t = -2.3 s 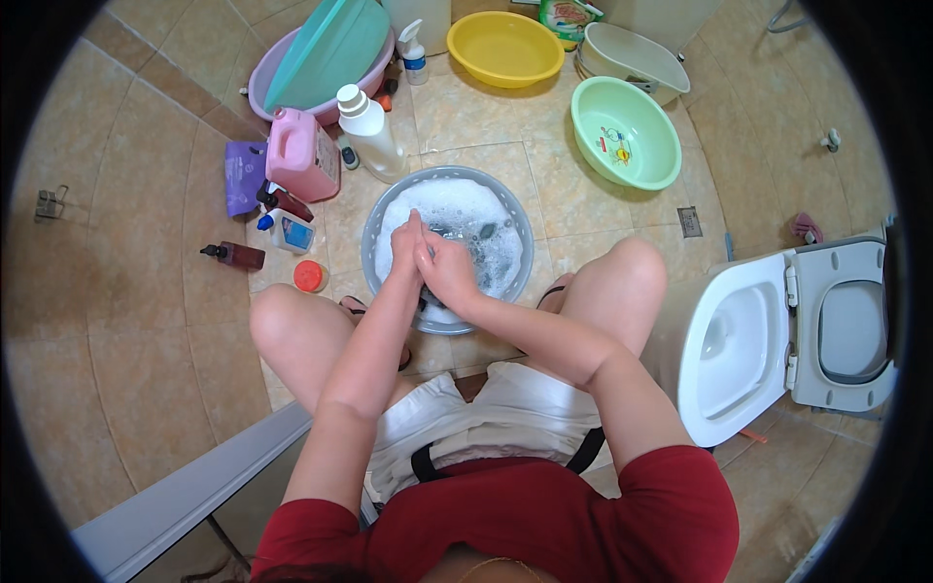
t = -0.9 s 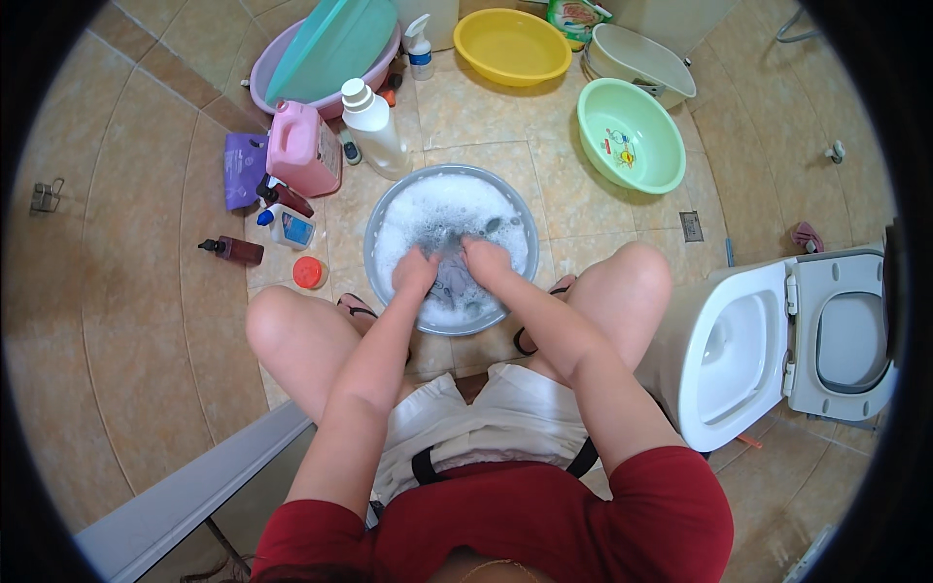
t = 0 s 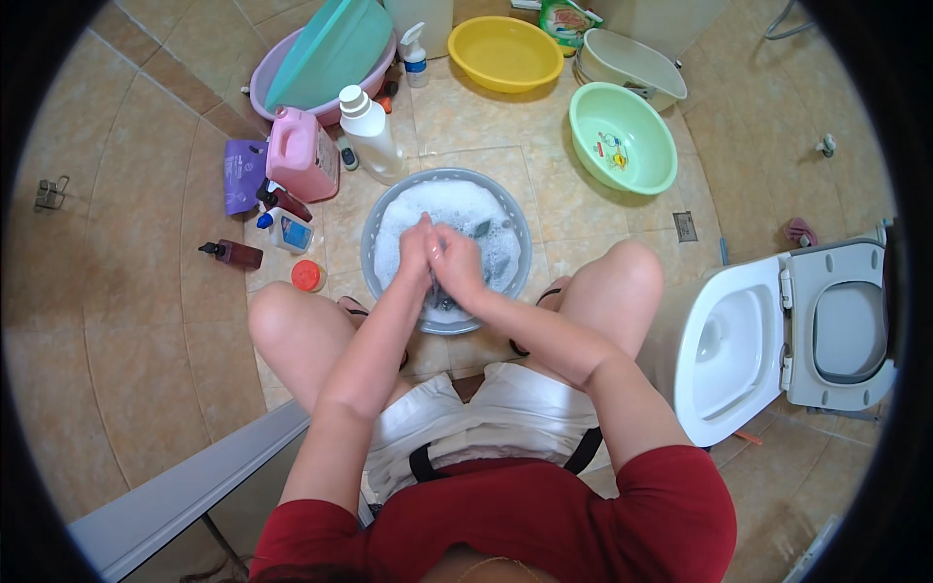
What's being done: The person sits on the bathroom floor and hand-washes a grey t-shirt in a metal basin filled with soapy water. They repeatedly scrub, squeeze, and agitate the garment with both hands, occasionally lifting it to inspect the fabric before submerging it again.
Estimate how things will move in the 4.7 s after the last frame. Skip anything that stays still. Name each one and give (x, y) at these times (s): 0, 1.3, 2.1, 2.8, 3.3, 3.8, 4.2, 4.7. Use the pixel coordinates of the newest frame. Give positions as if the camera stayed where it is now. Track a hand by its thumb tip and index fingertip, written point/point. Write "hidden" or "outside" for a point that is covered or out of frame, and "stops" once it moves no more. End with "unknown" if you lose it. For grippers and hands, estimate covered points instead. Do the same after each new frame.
left hand: (426, 215)/(441, 229) (433, 217)/(447, 227) (425, 234)/(439, 241) (438, 215)/(453, 228) (438, 210)/(453, 225) (420, 228)/(420, 235) (428, 242)/(431, 250) (438, 217)/(454, 228)
right hand: (430, 233)/(433, 240) (442, 216)/(441, 225) (428, 245)/(431, 245) (450, 210)/(452, 223) (442, 212)/(446, 225) (449, 233)/(456, 231) (440, 248)/(444, 249) (442, 215)/(444, 225)

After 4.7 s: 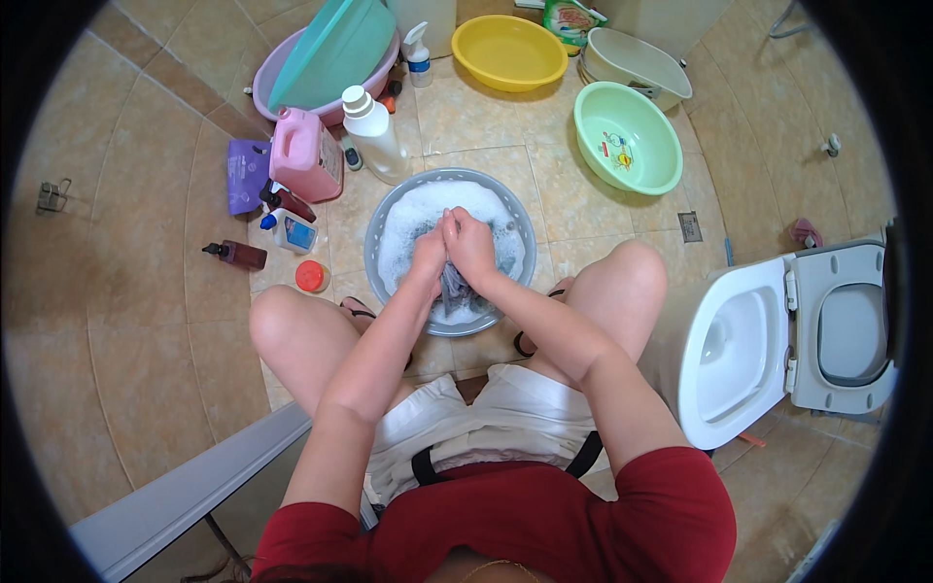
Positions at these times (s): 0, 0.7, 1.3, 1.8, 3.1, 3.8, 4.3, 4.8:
left hand: (441, 218)/(456, 229) (427, 212)/(443, 226) (430, 218)/(442, 230) (435, 243)/(436, 249) (439, 216)/(453, 227) (426, 230)/(440, 236) (429, 214)/(441, 230) (428, 217)/(444, 225)
right hand: (444, 217)/(447, 226) (430, 226)/(432, 235) (460, 214)/(462, 223) (444, 246)/(453, 241) (459, 208)/(460, 218) (428, 243)/(433, 243) (428, 232)/(434, 241) (429, 227)/(431, 229)

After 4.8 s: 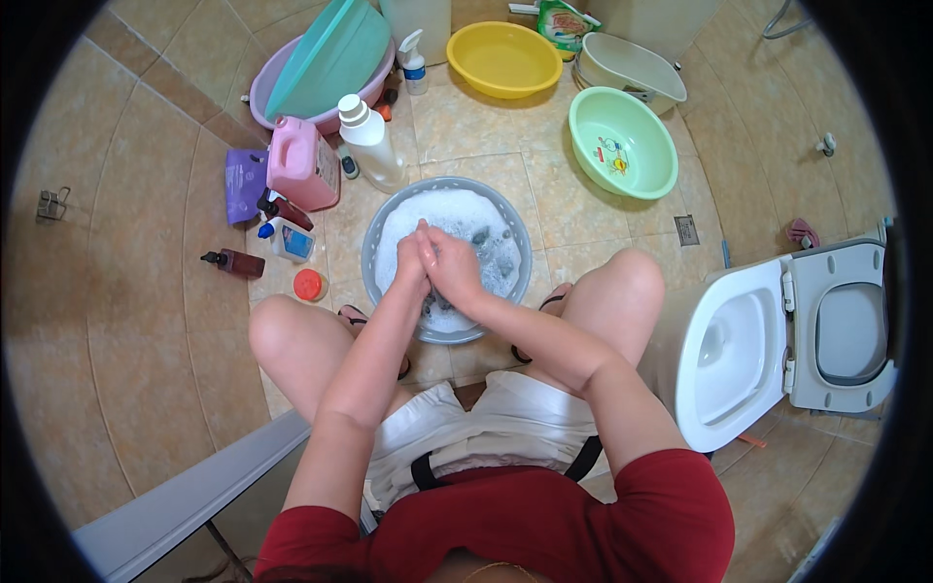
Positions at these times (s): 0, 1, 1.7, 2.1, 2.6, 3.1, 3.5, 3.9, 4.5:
grey t-shirt: (440, 297) (443, 292) (449, 286) (447, 269) (448, 252) (448, 285) (440, 292) (456, 276) (439, 294)
left hand: (425, 224)/(440, 233) (422, 230)/(435, 242) (434, 221)/(451, 234) (433, 213)/(447, 232) (428, 203)/(443, 209) (436, 262)/(432, 251) (424, 234)/(441, 244) (443, 229)/(457, 235) (432, 226)/(447, 232)
right hand: (425, 235)/(427, 237) (417, 266)/(420, 256) (439, 225)/(440, 231) (447, 209)/(447, 222) (463, 210)/(452, 241) (453, 263)/(459, 255) (428, 246)/(433, 253) (456, 217)/(454, 227) (430, 233)/(431, 245)

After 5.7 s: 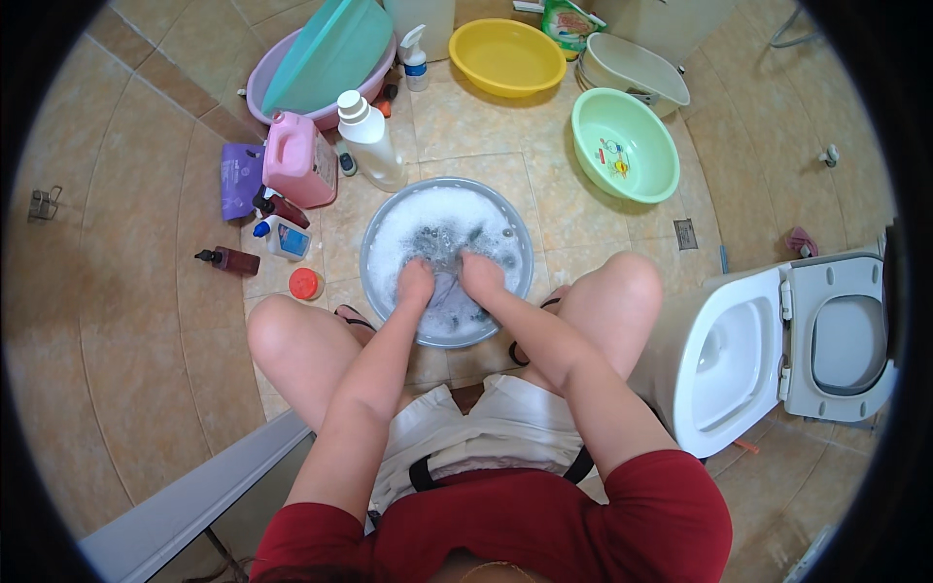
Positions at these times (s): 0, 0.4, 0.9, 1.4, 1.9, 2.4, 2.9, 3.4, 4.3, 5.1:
grey t-shirt: (448, 291) (441, 296) (446, 294) (453, 285) (451, 268) (448, 298) (454, 288) (449, 289) (446, 295) (442, 295)
left hand: (426, 260)/(425, 263) (426, 232)/(440, 239) (437, 228)/(451, 235) (443, 227)/(456, 234) (428, 225)/(437, 228) (433, 257)/(435, 261) (443, 228)/(461, 238) (440, 225)/(455, 234) (434, 252)/(437, 260) (430, 227)/(445, 235)
right hand: (457, 263)/(461, 261) (426, 254)/(428, 257) (440, 233)/(441, 242) (445, 221)/(447, 231) (461, 222)/(463, 230) (447, 257)/(453, 255) (445, 232)/(446, 236) (444, 226)/(444, 233) (445, 257)/(449, 256) (430, 240)/(433, 247)

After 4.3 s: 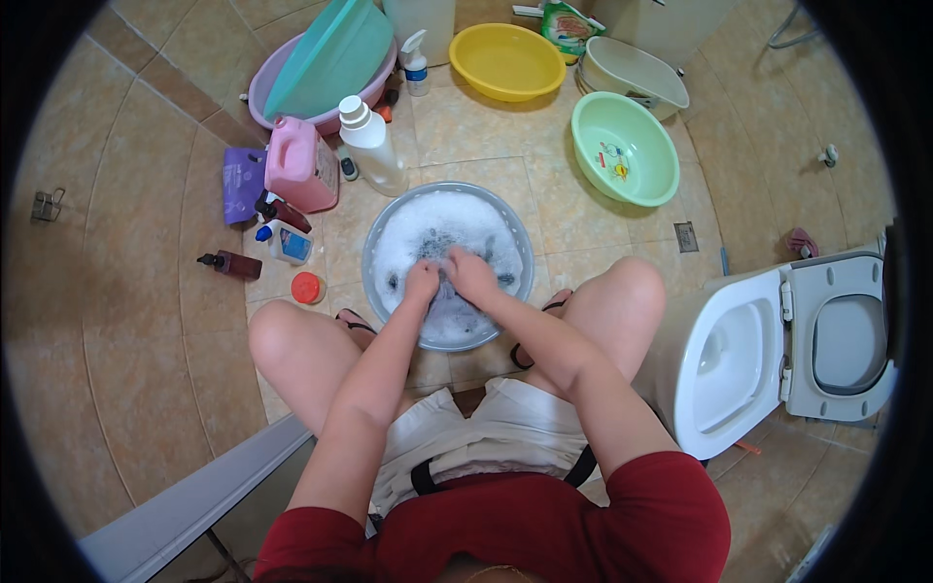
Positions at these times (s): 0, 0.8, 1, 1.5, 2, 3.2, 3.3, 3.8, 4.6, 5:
grey t-shirt: (448, 299) (443, 299) (450, 295) (452, 284) (444, 306) (447, 295) (451, 273) (448, 300) (440, 308) (440, 287)
left hand: (435, 256)/(439, 264) (431, 232)/(447, 239) (439, 231)/(454, 238) (435, 242)/(438, 248) (426, 248)/(440, 255) (431, 233)/(447, 241) (428, 230)/(443, 239) (433, 263)/(433, 269) (432, 235)/(449, 244) (424, 224)/(440, 236)
right hand: (447, 262)/(450, 260) (432, 244)/(435, 251) (441, 234)/(444, 244) (454, 244)/(460, 247) (430, 262)/(432, 259) (435, 237)/(436, 244) (454, 227)/(456, 239) (449, 265)/(454, 262) (428, 255)/(429, 260) (437, 241)/(437, 250)

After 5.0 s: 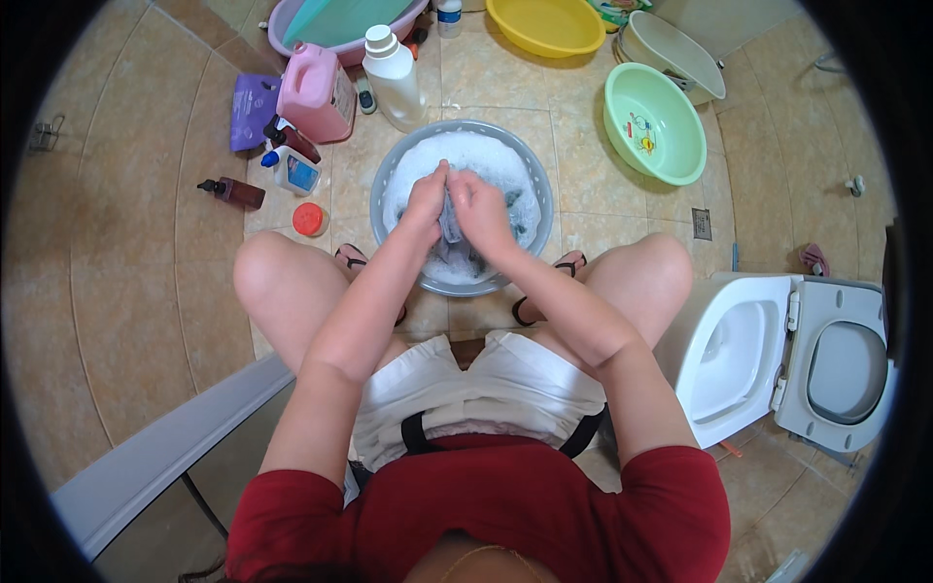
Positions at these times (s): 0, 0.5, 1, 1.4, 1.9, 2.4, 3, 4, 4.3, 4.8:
grey t-shirt: (452, 227) (468, 206) (450, 204) (458, 217) (453, 236) (458, 234) (452, 234) (457, 238) (447, 236) (458, 227)
left hand: (442, 160)/(458, 175) (464, 188)/(454, 169) (433, 157)/(438, 162) (421, 183)/(415, 179) (436, 188)/(449, 199) (454, 173)/(467, 183) (449, 174)/(464, 185) (452, 175)/(466, 186) (443, 170)/(457, 184) (442, 175)/(454, 186)
right hand: (456, 179)/(454, 188) (491, 163)/(472, 172) (480, 221)/(475, 210) (484, 194)/(496, 181) (444, 202)/(449, 195) (462, 178)/(460, 177) (451, 185)/(448, 186) (455, 178)/(460, 186) (435, 197)/(438, 199) (467, 177)/(466, 186)

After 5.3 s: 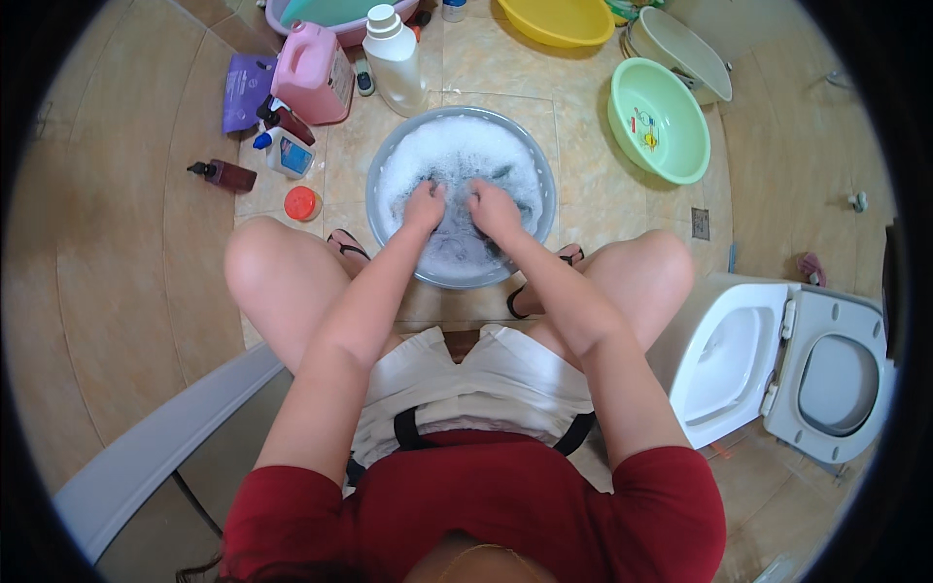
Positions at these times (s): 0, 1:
grey t-shirt: (456, 219) (475, 223)
left hand: (439, 187)/(431, 182) (464, 160)/(476, 172)
right hand: (468, 195)/(473, 188) (474, 156)/(473, 170)

